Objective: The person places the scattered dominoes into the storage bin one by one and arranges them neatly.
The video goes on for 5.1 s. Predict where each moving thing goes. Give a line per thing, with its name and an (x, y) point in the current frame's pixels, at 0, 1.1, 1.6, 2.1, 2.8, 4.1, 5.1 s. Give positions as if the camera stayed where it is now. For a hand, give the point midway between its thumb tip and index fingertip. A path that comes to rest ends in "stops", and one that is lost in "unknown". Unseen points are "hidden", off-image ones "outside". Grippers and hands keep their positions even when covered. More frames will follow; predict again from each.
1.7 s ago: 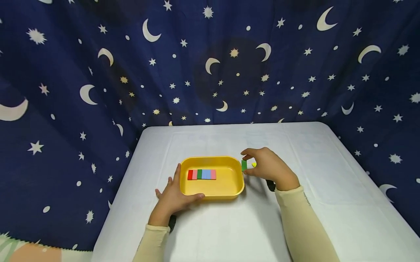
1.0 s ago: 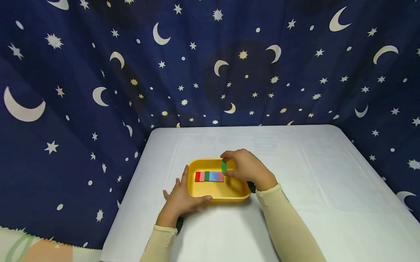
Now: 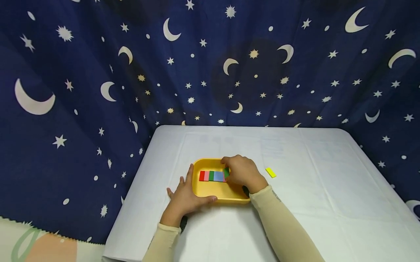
yellow domino: (271, 172) (271, 172) (271, 172) (271, 172) (271, 172) (271, 172) (278, 179)
right hand: (231, 172) (236, 177) (237, 177) (234, 175) (263, 174) (282, 173) (284, 176)

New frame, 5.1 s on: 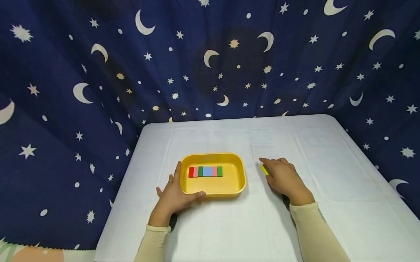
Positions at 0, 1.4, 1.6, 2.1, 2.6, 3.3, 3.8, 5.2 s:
yellow domino: (265, 170) (264, 174) (265, 175) (264, 175) (254, 163) (218, 158) (207, 164) (221, 172)
right hand: (271, 167) (272, 172) (273, 173) (272, 173) (261, 161) (225, 156) (214, 163) (229, 168)

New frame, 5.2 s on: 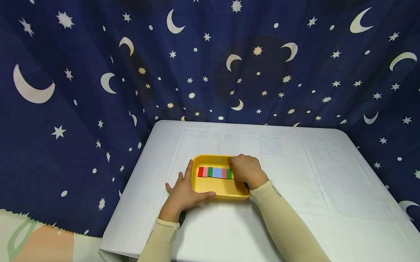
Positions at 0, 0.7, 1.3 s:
right hand: (241, 172) (239, 167) (263, 165)

